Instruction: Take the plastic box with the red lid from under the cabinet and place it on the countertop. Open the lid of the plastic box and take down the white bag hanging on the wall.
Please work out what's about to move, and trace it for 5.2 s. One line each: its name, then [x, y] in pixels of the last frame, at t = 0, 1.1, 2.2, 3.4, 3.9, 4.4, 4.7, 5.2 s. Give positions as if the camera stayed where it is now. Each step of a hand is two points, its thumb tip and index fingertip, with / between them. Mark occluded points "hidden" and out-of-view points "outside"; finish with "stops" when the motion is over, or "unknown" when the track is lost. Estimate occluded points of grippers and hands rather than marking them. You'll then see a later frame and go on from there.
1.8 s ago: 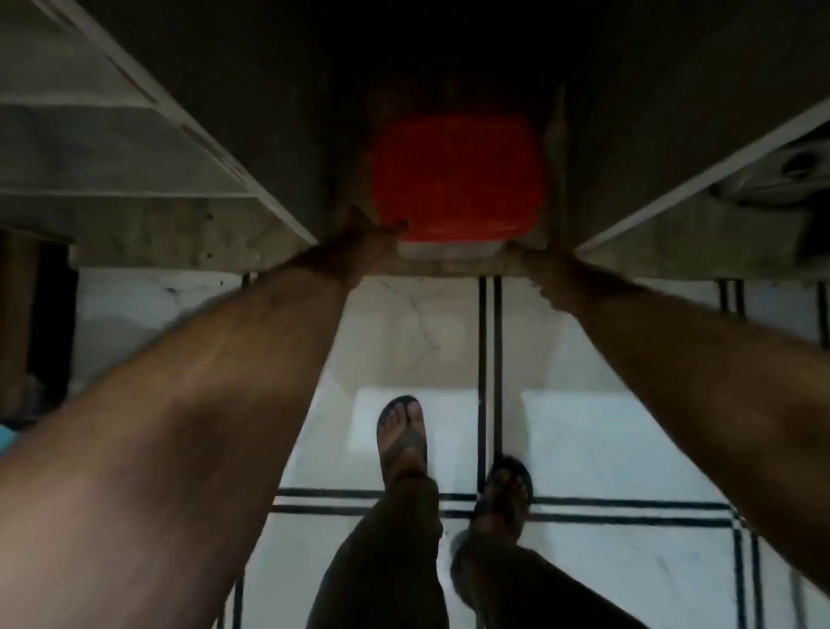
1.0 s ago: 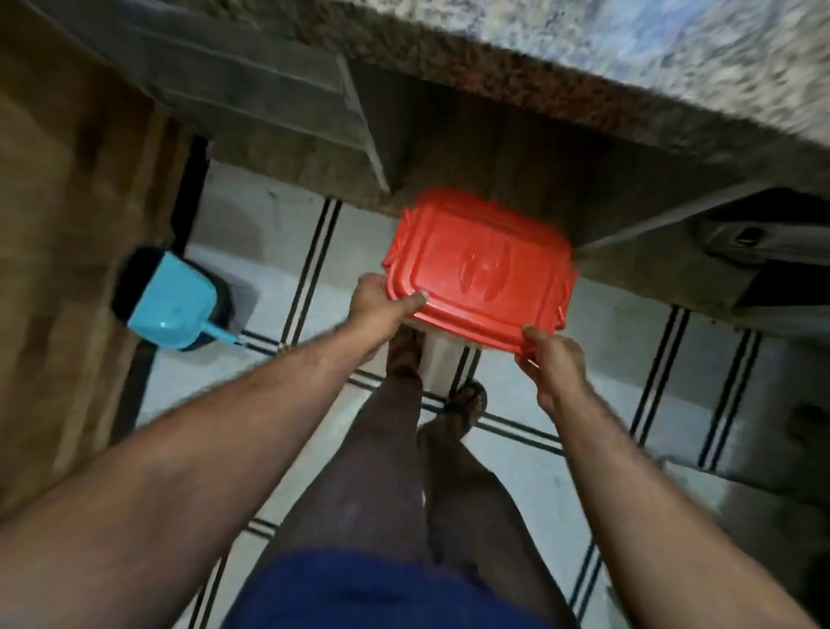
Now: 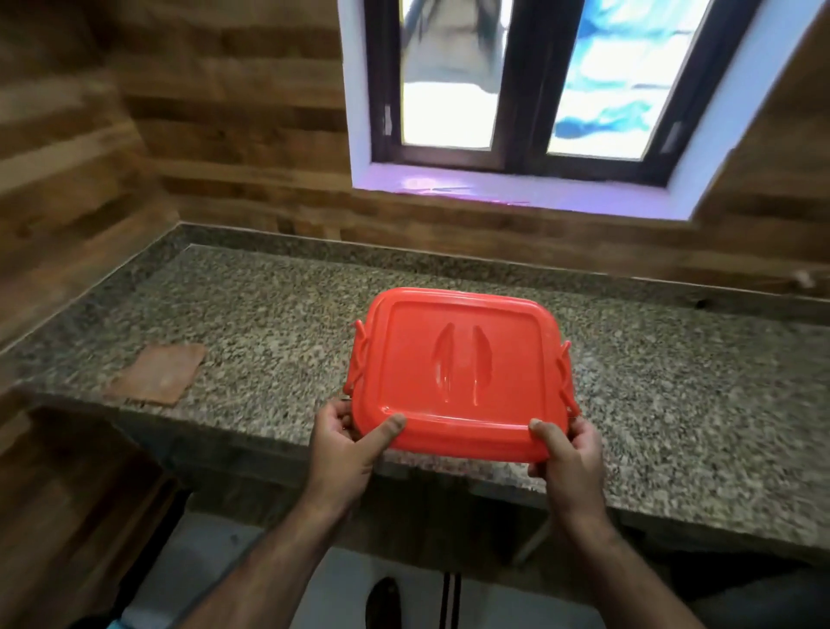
red plastic lid: [462, 370] [468, 310] [467, 307] [601, 238] [586, 358] [578, 385] stops
translucent plastic box: hidden [463, 361] [465, 358] [467, 311] stops
left hand: [408, 420]/[363, 403] [402, 270]/[398, 283] [401, 267]/[402, 281] [510, 333]/[472, 338] [508, 337]/[464, 334] [502, 348]/[469, 337] [503, 292]/[477, 290] [219, 77]/[197, 56]
right hand: [535, 421]/[548, 415] [547, 281]/[544, 309] [529, 274]/[537, 291] [610, 249]/[642, 236] [603, 392]/[586, 383] [595, 336]/[591, 335] [541, 225]/[537, 220] [256, 63]/[266, 57]

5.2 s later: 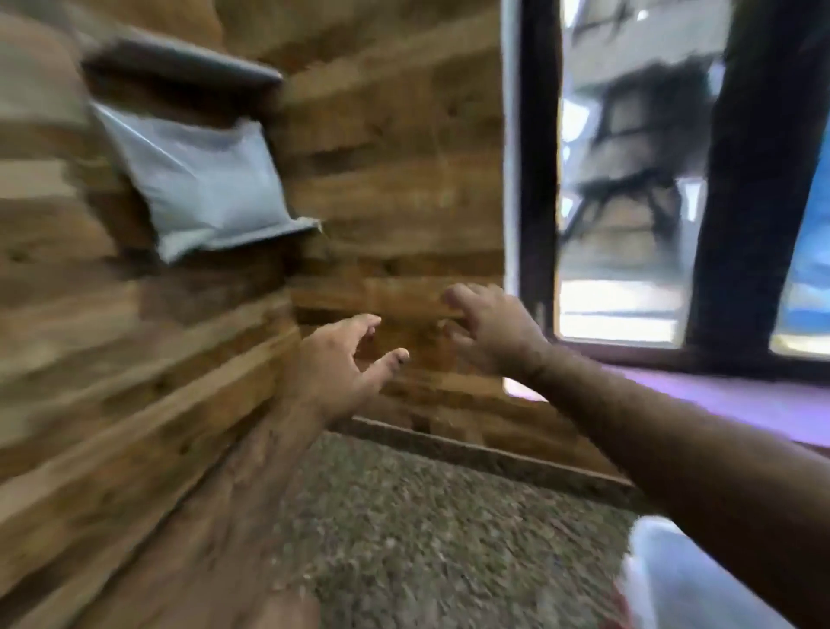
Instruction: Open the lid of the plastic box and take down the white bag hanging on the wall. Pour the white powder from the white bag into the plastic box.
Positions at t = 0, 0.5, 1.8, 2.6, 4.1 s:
white zippered bag: [205, 182] [139, 168] [240, 195] outside outside
left hand: [406, 349]/[380, 318] [88, 140]/[60, 129] [215, 95]/[216, 112] outside outside
right hand: [443, 322]/[447, 306] [221, 157]/[220, 131] [297, 136]/[285, 141] [491, 553]/[472, 560] [477, 627]/outside

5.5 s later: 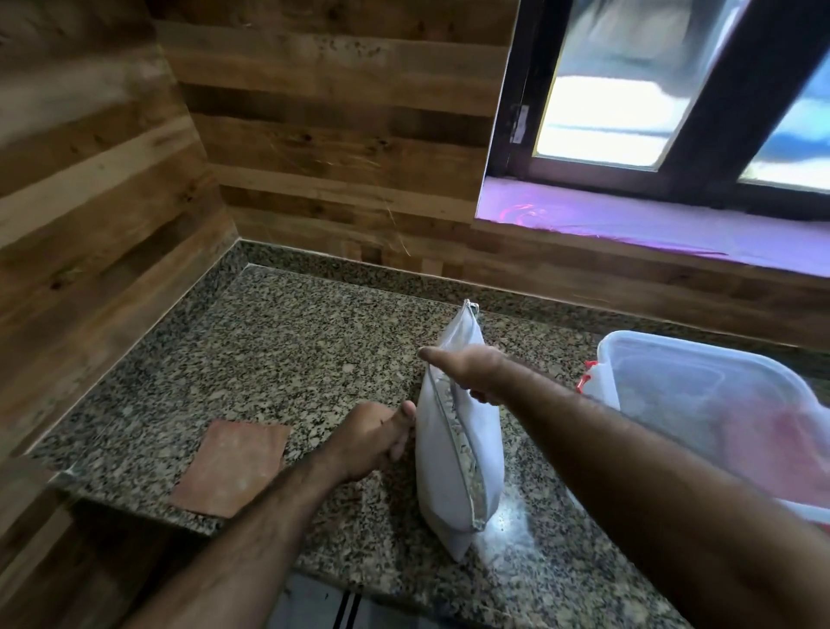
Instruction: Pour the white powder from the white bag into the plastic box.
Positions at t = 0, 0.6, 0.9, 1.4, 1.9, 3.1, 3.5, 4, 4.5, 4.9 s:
white zippered bag: [459, 434] [453, 434] [452, 426] [504, 273] [605, 257] [742, 329] [741, 323] [764, 334] [763, 348] [768, 350]
left hand: [412, 396]/[396, 454] [403, 380]/[394, 436] [396, 354]/[396, 414] [384, 188]/[411, 241] [456, 115]/[478, 161] [758, 88]/[747, 155] [806, 89]/[749, 145] outside/[785, 146] outside/[800, 150] outside/[801, 237]
right hand: [417, 348]/[462, 371] [458, 346]/[473, 369] [458, 328]/[474, 358] [512, 137]/[544, 176] [735, 92]/[774, 157] outside/[812, 315] outside/[805, 324] outside outside outside

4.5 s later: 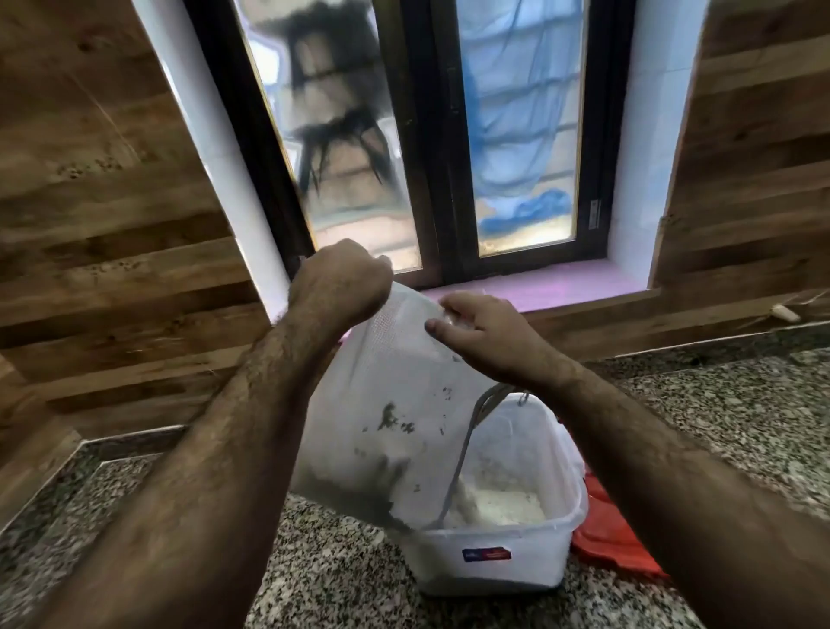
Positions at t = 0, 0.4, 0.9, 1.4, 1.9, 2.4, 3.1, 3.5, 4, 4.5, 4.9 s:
white zippered bag: [389, 409] [384, 411] [398, 415] [414, 421] [437, 413] [433, 417] [432, 418] [443, 424] [457, 436] [455, 442] [447, 427]
left hand: [379, 253]/[361, 269] [386, 262]/[367, 326] [263, 407]/[295, 440] [290, 408]/[302, 440] [334, 352]/[328, 381] [340, 327]/[334, 372] [312, 371]/[315, 327] [358, 394]/[301, 319] [452, 407]/[390, 318] [438, 395]/[383, 368] [415, 365]/[367, 375]
right hand: [427, 320]/[439, 329] [445, 312]/[447, 330] [483, 337]/[474, 353] [506, 362]/[496, 371] [556, 349]/[544, 350] [427, 356]/[437, 345] [444, 341]/[455, 346] [442, 352]/[454, 355] [433, 353]/[445, 358] [428, 364]/[439, 365] [466, 383]/[476, 309]

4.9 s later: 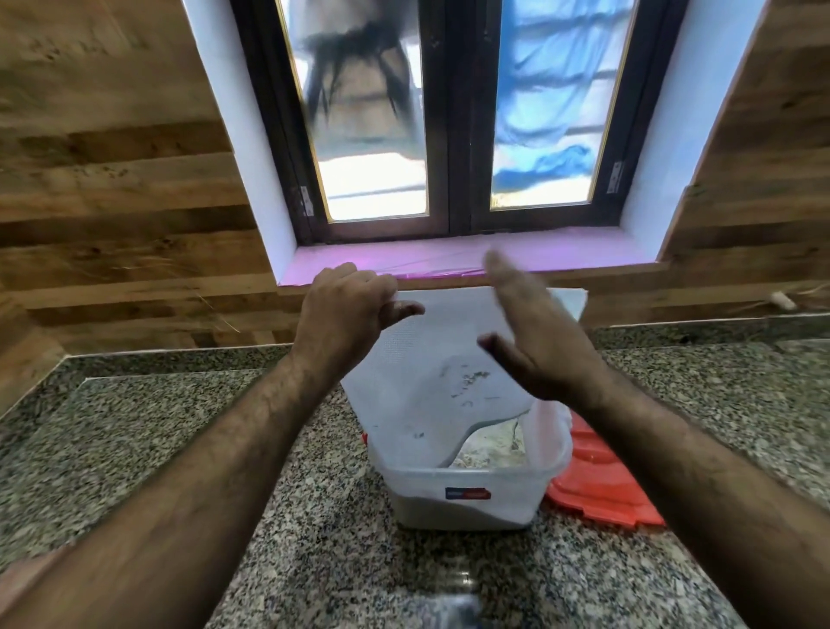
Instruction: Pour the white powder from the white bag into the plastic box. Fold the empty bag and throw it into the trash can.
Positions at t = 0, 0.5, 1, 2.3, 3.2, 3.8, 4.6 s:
white zippered bag: [447, 370] [446, 365] [438, 363] [361, 306] [237, 506] [243, 530] [248, 499]
left hand: [422, 305]/[371, 310] [417, 288]/[368, 297] [419, 284]/[365, 298] [218, 285]/[264, 300] [171, 533]/[170, 553] [205, 567]/[218, 519] [257, 458]/[266, 438]
right hand: [477, 325]/[492, 253] [485, 368]/[514, 264] [454, 438]/[456, 345] [451, 331]/[443, 337] [288, 445]/[289, 448] [247, 585]/[266, 524] [304, 466]/[304, 431]

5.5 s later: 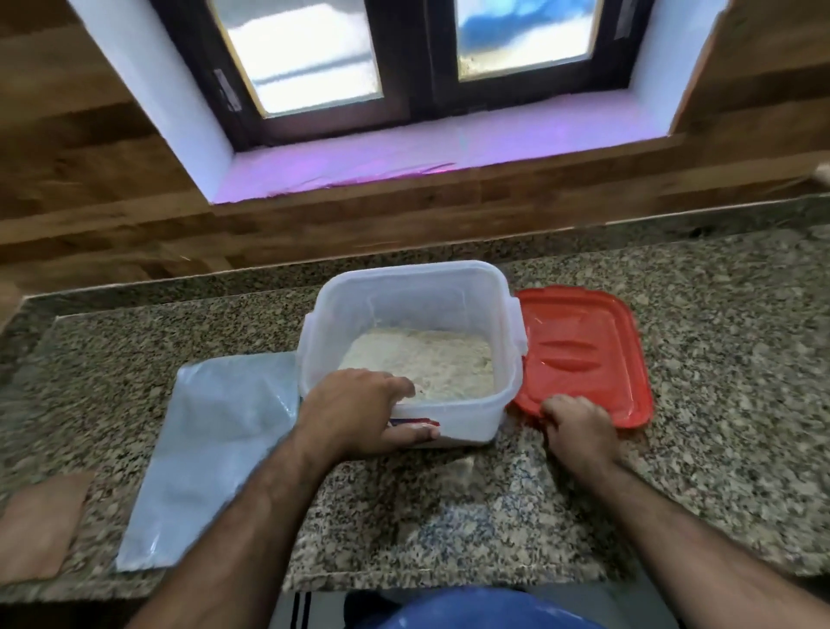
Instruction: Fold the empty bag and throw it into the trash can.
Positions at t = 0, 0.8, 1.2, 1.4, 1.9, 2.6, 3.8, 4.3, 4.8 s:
red plastic lid: [575, 357] [403, 254] [407, 336] [409, 342] [411, 338] [407, 337] [393, 242] [395, 223] [389, 225]
translucent plastic box: [412, 353] [416, 415] [416, 415] [416, 415] [392, 407] [387, 419] [393, 304] [398, 291] [404, 295]
left hand: [440, 431]/[408, 391] [244, 225]/[242, 231] [318, 274]/[325, 285] [346, 274]/[333, 288] [357, 269]/[347, 316] [343, 276]/[318, 301] [375, 242]/[336, 215] [360, 218]/[338, 198] [315, 323]/[292, 286]
right hand: [556, 429]/[547, 422] [547, 168]/[525, 168] [468, 280]/[500, 291] [470, 285]/[498, 291] [458, 270]/[485, 298] [455, 279]/[498, 313] [423, 226]/[449, 219] [423, 210]/[444, 213] [355, 360]/[346, 299]

